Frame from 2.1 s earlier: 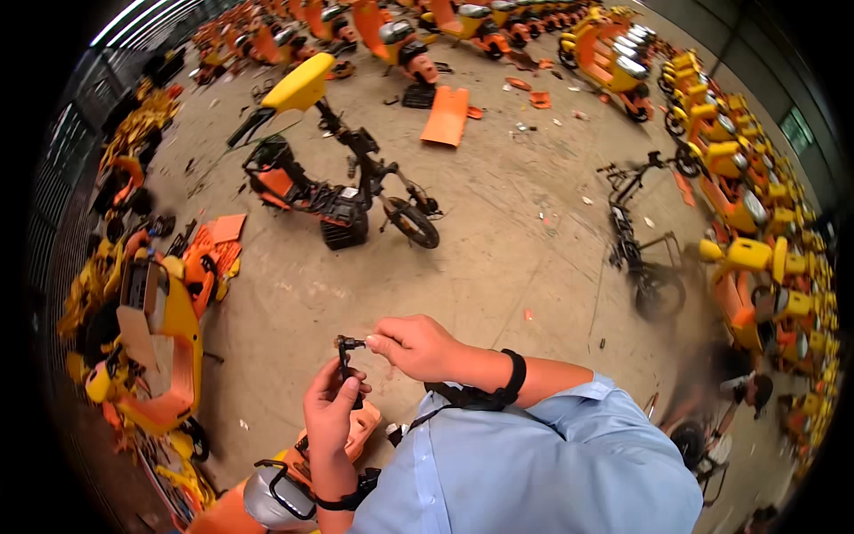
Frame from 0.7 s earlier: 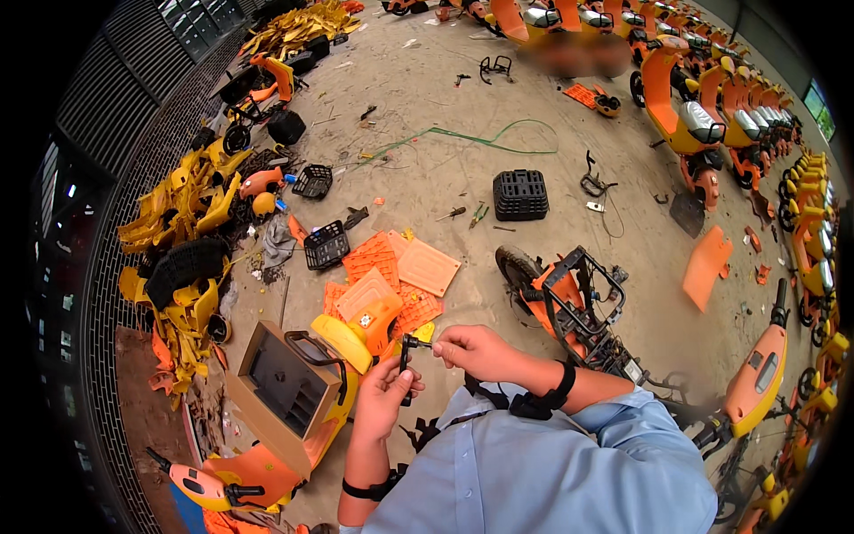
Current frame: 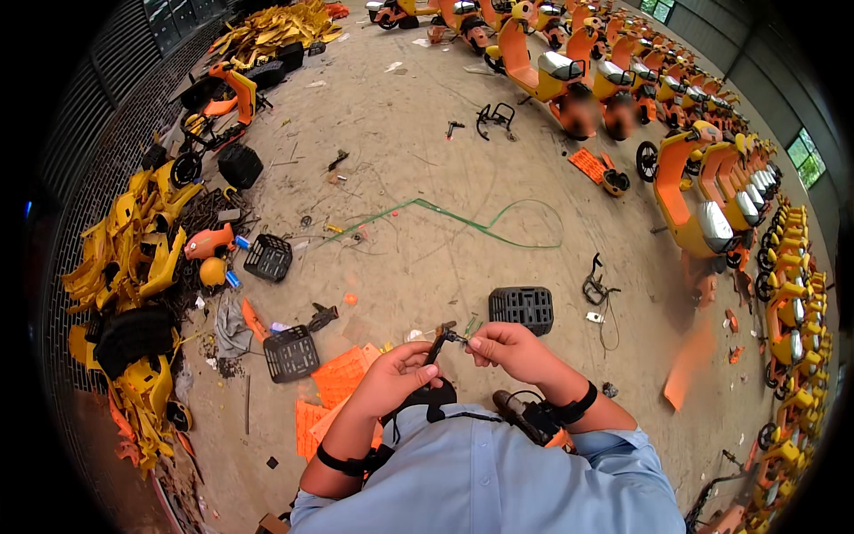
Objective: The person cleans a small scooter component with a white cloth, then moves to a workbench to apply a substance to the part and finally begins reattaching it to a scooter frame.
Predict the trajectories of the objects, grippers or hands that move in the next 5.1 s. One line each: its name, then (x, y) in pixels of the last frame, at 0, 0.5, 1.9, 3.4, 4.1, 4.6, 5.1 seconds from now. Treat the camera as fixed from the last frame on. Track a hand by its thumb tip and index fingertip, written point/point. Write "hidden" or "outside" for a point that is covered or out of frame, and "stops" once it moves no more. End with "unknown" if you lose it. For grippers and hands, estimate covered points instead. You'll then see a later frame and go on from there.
black metal crank arm: (435, 350) (411, 123) (443, 28) (526, 238) (551, 273) (653, 269) (666, 247)
dark metal pedal spindle: (459, 339) (432, 117) (450, 31) (524, 258) (546, 293) (651, 287) (662, 312)
left hand: (435, 371)/(439, 352) (408, 126)/(413, 123) (438, 29)/(447, 29) (520, 233)/(527, 241) (544, 266)/(550, 276) (650, 263)/(654, 272) (664, 242)/(666, 248)
right hand: (475, 344)/(473, 356) (441, 115)/(441, 122) (457, 30)/(447, 33) (478, 307)/(477, 303) (384, 334)/(384, 333) (444, 254)/(445, 252) (495, 295)/(491, 295)

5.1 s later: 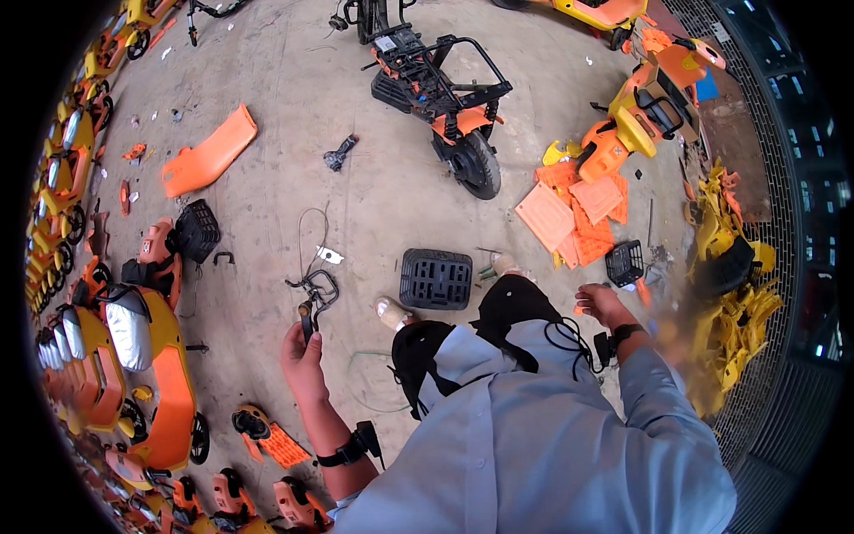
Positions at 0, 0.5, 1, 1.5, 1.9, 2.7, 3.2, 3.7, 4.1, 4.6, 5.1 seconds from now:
black metal crank arm: (307, 326) (419, 180) (470, 53) (275, 70) (296, 76) (454, 107) (483, 91) (487, 117) (504, 135) (513, 132) (524, 123)
dark metal pedal spindle: (417, 207) (427, 155) (483, 43) (293, 53) (317, 60) (465, 101) (483, 110) (496, 118) (521, 136) (528, 135) (542, 121)
left hand: (315, 335)/(303, 324) (432, 193)/(415, 181) (480, 62)/(465, 54) (281, 75)/(273, 73) (299, 83)/(294, 79) (460, 113)/(451, 107) (488, 97)/(481, 91) (489, 124)/(486, 113) (504, 140)/(507, 131) (513, 139)/(515, 130) (524, 131)/(524, 120)
right hand: (584, 288)/(580, 290) (558, 209)/(554, 211) (594, 213)/(592, 215) (527, 244)/(529, 250) (500, 170)/(505, 177) (526, 221)/(524, 229) (424, 209)/(421, 202) (440, 215)/(419, 217) (520, 182)/(519, 185) (548, 111)/(545, 113) (596, 108)/(592, 105)

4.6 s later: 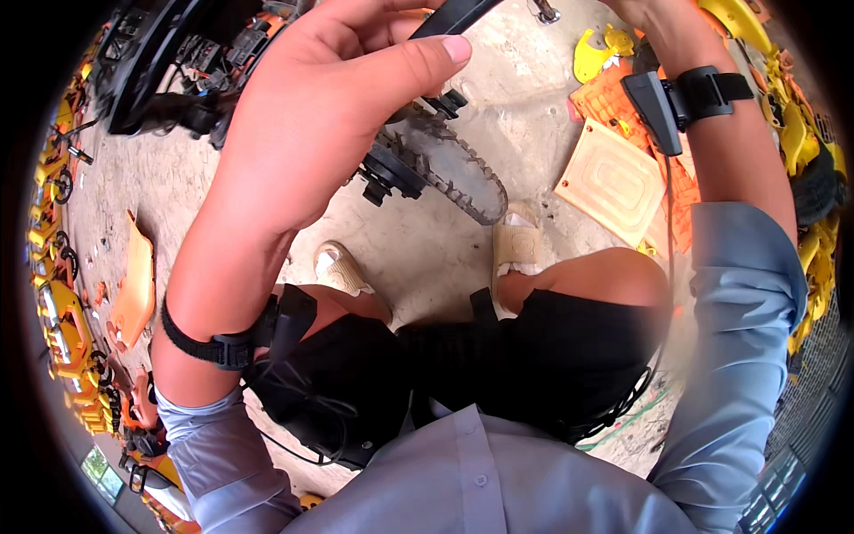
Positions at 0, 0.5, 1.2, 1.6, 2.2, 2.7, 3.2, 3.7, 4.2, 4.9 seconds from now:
black metal crank arm: (451, 19) hidden hidden outside (262, 97) (302, 127) (250, 325) (256, 405) (232, 374) (249, 345)
dark metal pedal spindle: (543, 8) hidden hidden outside outside outside (533, 260) (570, 409) (496, 428) (520, 404)

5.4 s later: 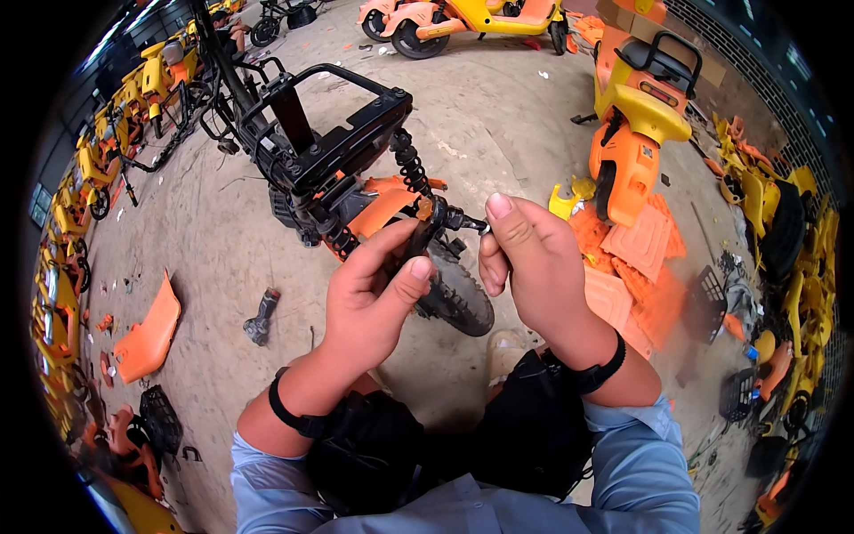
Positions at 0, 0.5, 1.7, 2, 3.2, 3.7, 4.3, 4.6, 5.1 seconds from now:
black metal crank arm: (414, 246) (406, 253) (406, 240) (401, 246) (406, 237) (406, 235) (409, 236) (387, 222) (392, 235)
dark metal pedal spindle: (468, 223) (474, 225) (465, 218) (466, 213) (467, 211) (466, 209) (469, 210) (483, 192) (472, 219)
left hand: (421, 266)/(416, 222) (420, 265)/(413, 223) (407, 258)/(404, 220) (410, 256)/(410, 222) (400, 247)/(422, 224) (402, 248)/(419, 223) (405, 250)/(419, 223) (382, 232)/(396, 208) (405, 251)/(384, 215)
right hand: (496, 203)/(487, 246) (494, 211)/(479, 234) (506, 208)/(487, 245) (500, 203)/(485, 239) (485, 221)/(484, 221) (482, 218)/(485, 219) (482, 225)/(491, 215) (503, 212)/(505, 198) (488, 240)/(503, 226)

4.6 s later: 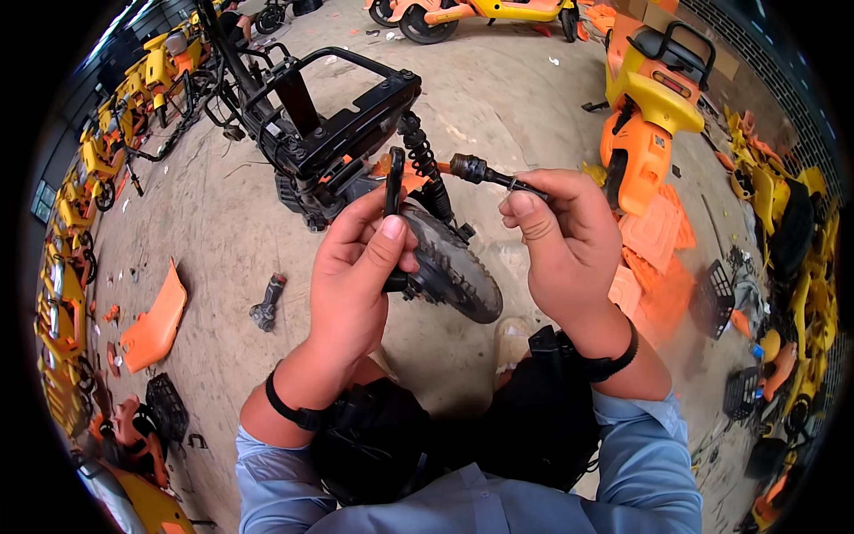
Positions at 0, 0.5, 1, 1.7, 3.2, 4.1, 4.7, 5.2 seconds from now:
black metal crank arm: (392, 207) (398, 220) (407, 226) (414, 230) hidden (411, 236) (410, 238) (401, 227)
dark metal pedal spindle: (494, 176) (482, 204) (474, 209) (503, 183) (482, 204) (475, 205) (481, 217) (514, 204)
left hand: (387, 218)/(402, 192) (411, 237)/(390, 199) (422, 247)/(401, 207) (429, 249)/(414, 210) unknown
right hand: (514, 197)/(516, 183) (499, 226)/(514, 212) (486, 231)/(502, 212) (532, 214)/(536, 193) (503, 223)/(517, 206) (515, 232)/(505, 208) (506, 241)/(510, 216) (534, 233)/(547, 217)

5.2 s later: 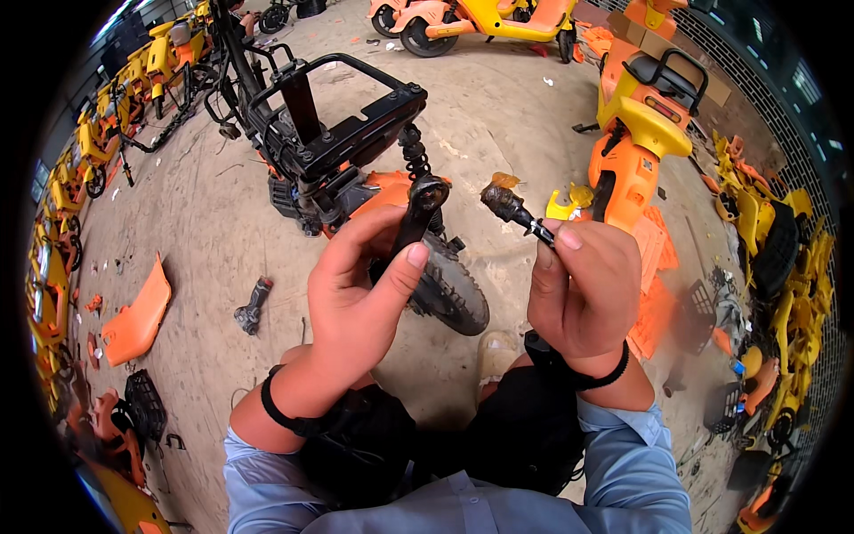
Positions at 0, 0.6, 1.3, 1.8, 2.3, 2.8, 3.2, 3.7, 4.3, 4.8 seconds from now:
black metal crank arm: (411, 232) (424, 248) (431, 253) (428, 246) (424, 253) (424, 246) (425, 240) (427, 238) (425, 249) hidden
dark metal pedal spindle: (522, 216) (499, 213) (483, 205) (497, 200) (499, 209) (485, 217) (479, 222) (505, 193) (494, 212) (491, 214)
left hand: (422, 254)/(408, 209) (408, 235)/(455, 228) (423, 239)/(459, 242) (423, 240)/(451, 238) (414, 234)/(451, 237) (418, 240)/(444, 227) (425, 244)/(435, 217) (427, 239)/(439, 219) (412, 226)/(436, 221) unknown
right hand: (537, 244)/(553, 229) (517, 218)/(516, 197) (512, 209)/(499, 193) (519, 208)/(528, 192) (520, 226)/(533, 212) (502, 238)/(517, 225) (496, 243)/(512, 229) (541, 204)/(534, 213) (514, 220)/(524, 210) (510, 224)/(519, 209)

